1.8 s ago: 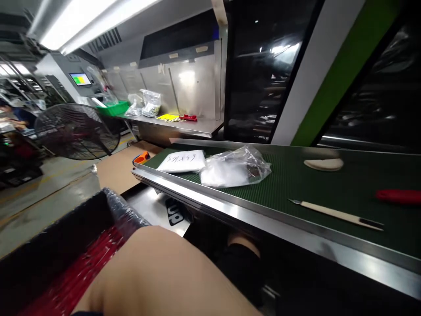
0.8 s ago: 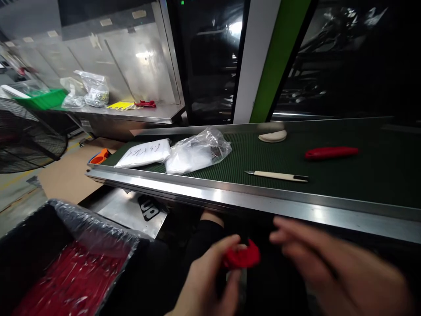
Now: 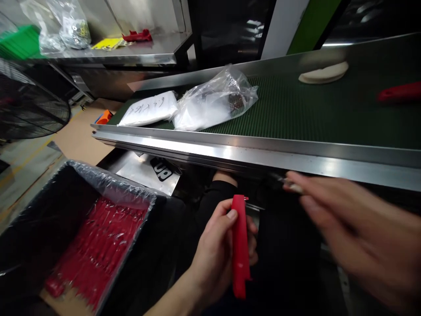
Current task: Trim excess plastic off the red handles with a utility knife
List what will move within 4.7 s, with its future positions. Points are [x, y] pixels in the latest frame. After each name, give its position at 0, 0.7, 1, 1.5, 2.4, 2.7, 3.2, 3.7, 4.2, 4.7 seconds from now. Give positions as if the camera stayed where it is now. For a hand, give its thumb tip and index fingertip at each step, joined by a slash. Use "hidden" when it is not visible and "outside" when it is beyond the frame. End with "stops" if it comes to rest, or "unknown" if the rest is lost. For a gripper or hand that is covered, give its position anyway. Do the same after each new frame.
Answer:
red plastic handle: [240, 246] [249, 260] [250, 260] [251, 262] [247, 251] [244, 243] [238, 230] [236, 225] [247, 245] [251, 256]
cream-handled utility knife: [293, 186] [264, 209] [264, 210] [265, 212] [261, 234] [258, 245] [257, 261] [269, 244] [294, 221] [322, 222]
left hand: [236, 213]/[243, 208] [243, 220]/[253, 217] [245, 222]/[255, 219] [245, 223]/[257, 221] [239, 212]/[249, 213] [238, 204]/[248, 204] [235, 195]/[243, 193] [237, 193]/[237, 193] [274, 237]/[255, 224] [278, 252]/[262, 237]
right hand: [300, 210]/[286, 184] [292, 231]/[272, 209] [293, 232]/[272, 212] [292, 234]/[271, 214] [288, 253]/[265, 235] [291, 265]/[263, 248] [294, 277]/[263, 263] [299, 264]/[275, 251] [296, 235]/[275, 217] [309, 232]/[293, 213]

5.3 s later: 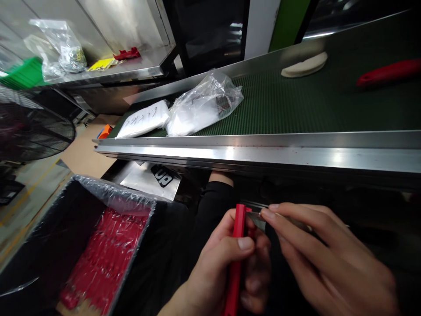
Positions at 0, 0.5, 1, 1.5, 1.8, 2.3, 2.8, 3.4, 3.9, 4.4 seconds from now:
red plastic handle: [236, 262] [236, 263] [250, 266] [239, 276] [239, 278] [241, 279] [244, 286] [252, 264] [251, 251] [254, 243]
cream-handled utility knife: [299, 225] [300, 228] [263, 203] [281, 224] [287, 225] [298, 227] [300, 251] [314, 274] [317, 246] [320, 237]
left hand: [250, 241]/[253, 227] [249, 242]/[255, 229] [256, 280]/[265, 252] [241, 239]/[263, 240] [239, 238]/[269, 256] [234, 239]/[259, 246] [242, 254]/[260, 252] [263, 244]/[266, 237] [268, 244]/[263, 231] [270, 246]/[265, 224]
right hand: [288, 235]/[265, 218] [286, 235]/[263, 220] [288, 226]/[270, 207] [287, 237]/[266, 229] [288, 238]/[267, 229] [290, 242]/[267, 233] [269, 238]/[262, 214] [273, 238]/[276, 235] [274, 230]/[268, 230] [288, 224]/[290, 231]

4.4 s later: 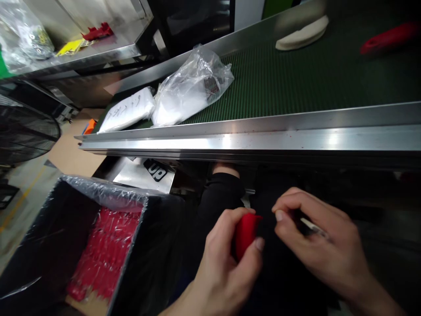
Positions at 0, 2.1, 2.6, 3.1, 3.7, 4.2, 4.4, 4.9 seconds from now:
red plastic handle: [245, 235] [280, 79] stops
red plastic handle: [391, 39] outside [245, 249] [241, 258] [239, 259] [242, 257] [239, 247] [233, 222]
cream-handled utility knife: [313, 227] hidden [317, 218] [252, 208] [249, 209] [253, 209] [249, 220] [271, 248]

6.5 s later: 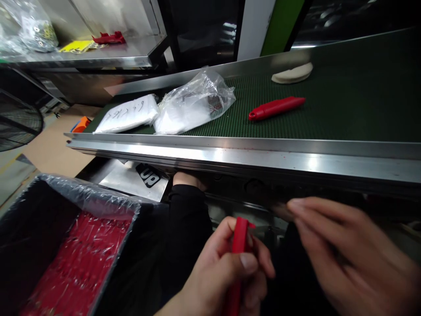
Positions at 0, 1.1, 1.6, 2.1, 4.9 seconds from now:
red plastic handle: [237, 263] [236, 284] [231, 295] [258, 314] [219, 249]
cream-handled utility knife: [287, 209] [288, 234] [286, 236] [292, 222] [271, 127]
left hand: [256, 255]/[255, 248] [227, 240]/[269, 262] [230, 244]/[278, 282] [252, 275]/outside [213, 229]/[232, 227]
right hand: [303, 224]/[291, 210] [296, 247]/[275, 239] [294, 253]/[267, 248] [299, 238]/[279, 230] [272, 127]/[262, 119]

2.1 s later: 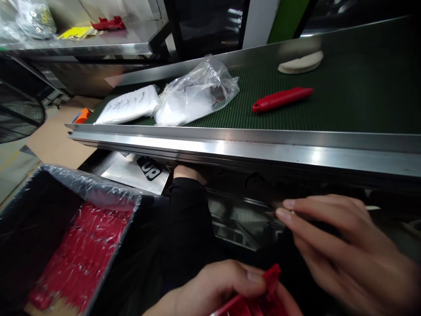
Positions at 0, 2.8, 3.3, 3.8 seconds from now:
red plastic handle: [253, 300] [217, 239] hidden hidden
cream-handled utility knife: [293, 212] [276, 112] [295, 111] [295, 111]
left hand: [249, 264]/outside [212, 219]/[231, 219] unknown
right hand: [299, 230]/[279, 220] [277, 116]/[266, 109] [186, 112]/[194, 110] [185, 104]/[195, 116]

